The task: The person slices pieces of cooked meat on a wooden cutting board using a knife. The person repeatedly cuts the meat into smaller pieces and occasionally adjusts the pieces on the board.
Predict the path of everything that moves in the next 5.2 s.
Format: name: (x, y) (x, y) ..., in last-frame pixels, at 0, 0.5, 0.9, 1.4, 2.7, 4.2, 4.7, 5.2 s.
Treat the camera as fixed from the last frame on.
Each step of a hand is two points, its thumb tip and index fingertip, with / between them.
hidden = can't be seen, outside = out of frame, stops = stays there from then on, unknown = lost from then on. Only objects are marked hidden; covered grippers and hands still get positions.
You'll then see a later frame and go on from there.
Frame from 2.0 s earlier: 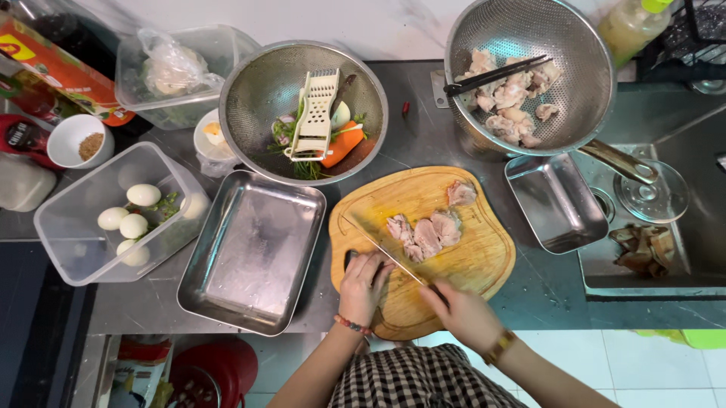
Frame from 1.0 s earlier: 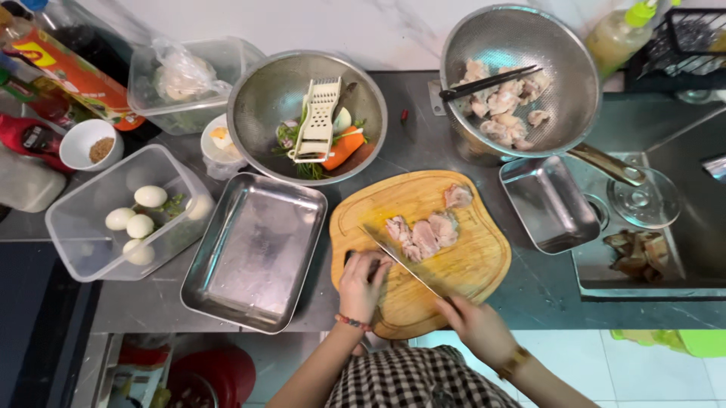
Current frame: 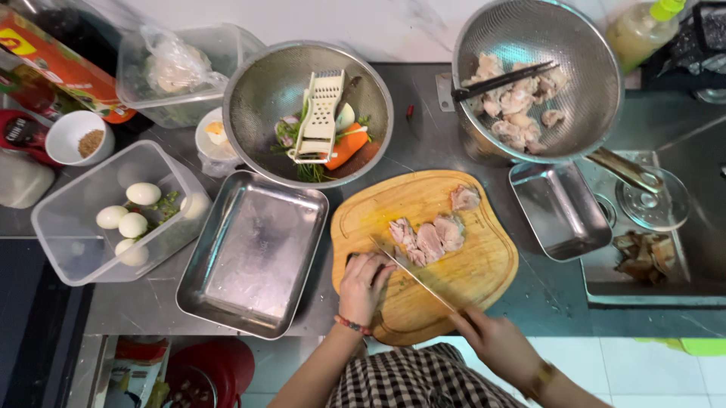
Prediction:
kitchen knife with dark handle: (425, 288) (426, 280) (393, 262) (397, 260) (398, 266) (426, 288) (422, 283) (429, 259)
pink piece of cooked meat: (430, 241) (430, 241) (430, 241) (430, 241) (430, 241) (427, 240) (436, 231) (389, 268)
left hand: (395, 265)/(391, 264) (390, 267)/(387, 264) (389, 265)/(386, 261) (389, 263)/(387, 262) (387, 266)/(386, 263) (430, 230)/(427, 213) (439, 243)/(435, 236) (409, 288)/(396, 258)
right hand: (454, 323)/(459, 322) (447, 310)/(451, 311) (418, 298)/(427, 290) (422, 292)/(422, 291) (419, 296)/(425, 297) (441, 316)/(449, 301) (439, 312)/(448, 308) (452, 293)/(461, 315)

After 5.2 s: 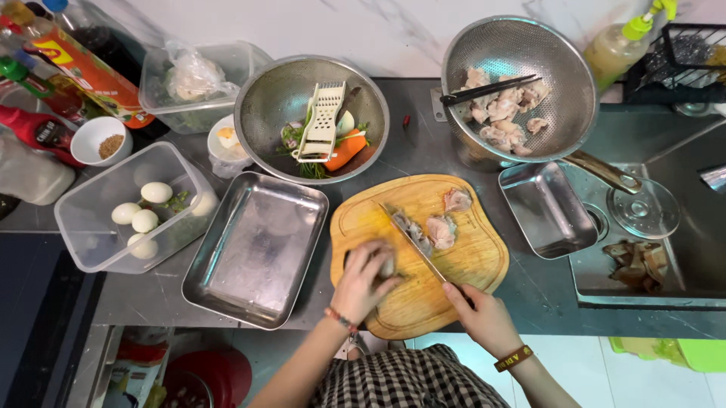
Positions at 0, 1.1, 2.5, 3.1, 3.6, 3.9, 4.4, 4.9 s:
kitchen knife with dark handle: (424, 255) (431, 267) (427, 279) (429, 270) (392, 251) (424, 274) stops
left hand: (404, 281)/(392, 251) (385, 260)/(384, 247) (398, 268)/(398, 257) stops
right hand: (446, 287)/(455, 309) (454, 297)/(455, 320) (455, 323)/(465, 306) (453, 303)/(463, 300) (419, 285)/(437, 282) (453, 312)/(464, 301) (456, 319)/(465, 308) (468, 323)/(453, 308)

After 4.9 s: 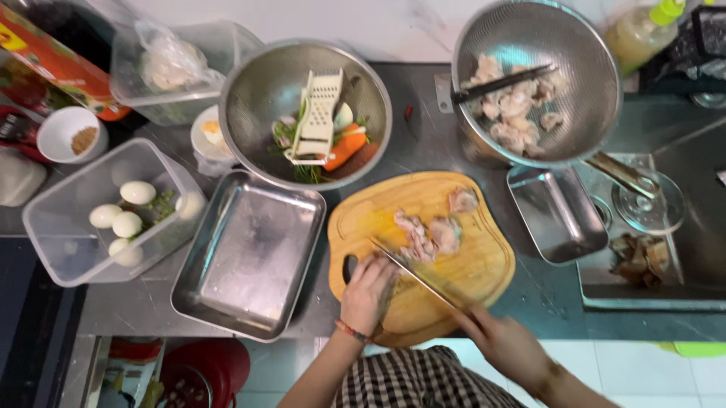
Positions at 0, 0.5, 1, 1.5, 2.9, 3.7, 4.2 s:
kitchen knife with dark handle: (424, 283) (432, 265) (408, 271) (422, 281) (399, 259) (392, 262) (402, 270)
right hand: (469, 329)/(454, 312) (463, 303)/(461, 304) (438, 307)/(445, 291) (458, 315)/(468, 315) (421, 287)/(432, 292) (418, 292)/(428, 294) (436, 305)/(442, 297)

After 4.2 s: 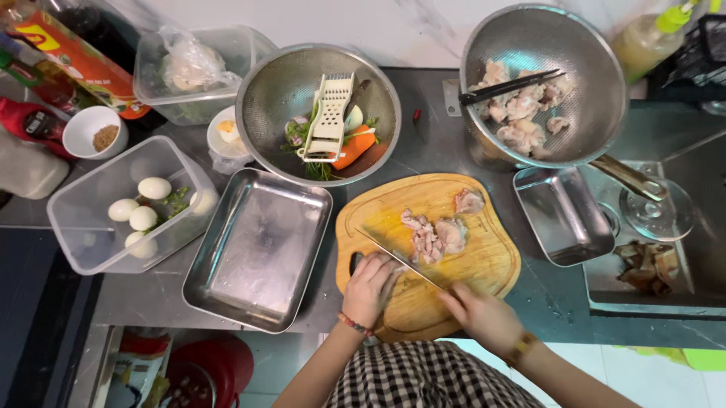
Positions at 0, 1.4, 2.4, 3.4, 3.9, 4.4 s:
kitchen knife with dark handle: (410, 267) (433, 264) (413, 256) (416, 262) (396, 245) (435, 272)
pink piece of cooked meat: (398, 266) (408, 263) (407, 257) (407, 259) (404, 261) (407, 253)
left hand: (401, 269)/(400, 262) (414, 269)/(407, 253) (413, 260)/(410, 253) stops
right hand: (443, 303)/(449, 295) (456, 296)/(467, 304) (440, 294)/(449, 287) (444, 301)/(450, 286) (423, 281)/(433, 269) (463, 302)/(471, 312)

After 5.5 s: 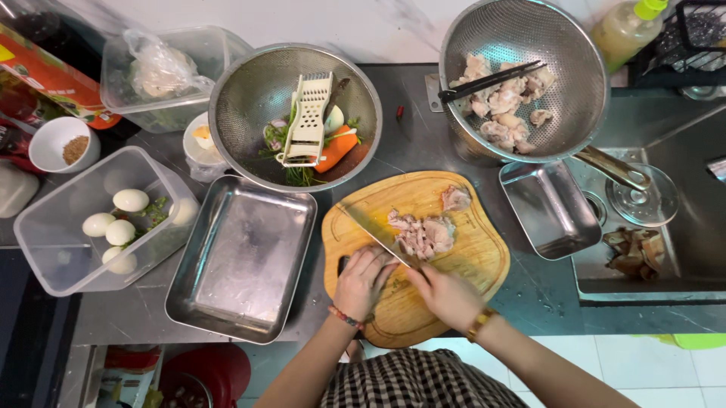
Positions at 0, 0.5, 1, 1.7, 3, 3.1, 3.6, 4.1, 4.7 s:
kitchen knife with dark handle: (387, 248) (392, 250) (405, 244) (427, 284) (408, 274) (410, 277) (428, 264) (390, 260) (415, 260)
left hand: (399, 264)/(394, 255) (398, 266)/(393, 262) (394, 270)/(390, 261) (414, 247)/(408, 224) (385, 268)/(382, 268) (384, 270)/(383, 268) (385, 269)/(387, 261) (388, 268)/(384, 263) (380, 264)/(382, 259)
right hand: (408, 274)/(418, 279) (415, 274)/(424, 272) (438, 280)/(449, 268) (445, 317)/(461, 305) (443, 311)/(451, 304) (445, 314)/(454, 307) (460, 292)/(459, 313) (414, 293)/(424, 286) (444, 286)/(439, 303)

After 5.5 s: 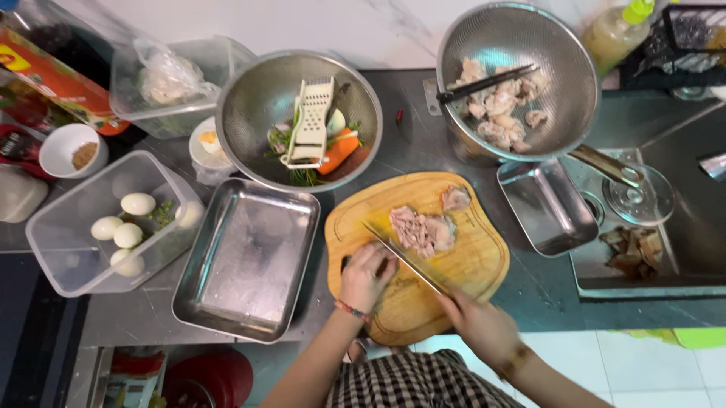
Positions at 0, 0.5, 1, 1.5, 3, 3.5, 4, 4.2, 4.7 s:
kitchen knife with dark handle: (410, 264) (414, 251) (390, 250) (415, 249) (397, 261) (419, 256) (421, 283) (407, 289) (411, 267)
pale piece of cooked meat with skin: (441, 232) (441, 232) (441, 232) (441, 232) (441, 232) (441, 232) (446, 231) (449, 208) (364, 242)
pile of cooked meat slices: (414, 230) (415, 227) (414, 230) (417, 228) (414, 231) (416, 233) (436, 249) stops
left hand: (396, 258)/(391, 255) (396, 258)/(391, 250) (395, 258)/(388, 254) (394, 260)/(392, 254) (389, 259)/(386, 254) (393, 257)/(386, 255) (440, 238)/(442, 221) (450, 223)/(445, 199) (366, 243)/(361, 234)
right hand: (439, 302)/(444, 285) (446, 279)/(448, 294) (415, 283)/(427, 275) (444, 275)/(448, 296) (426, 292)/(436, 286) (450, 284)/(450, 298) (438, 307)/(449, 309) (431, 313)/(443, 316) (437, 294)/(439, 308)

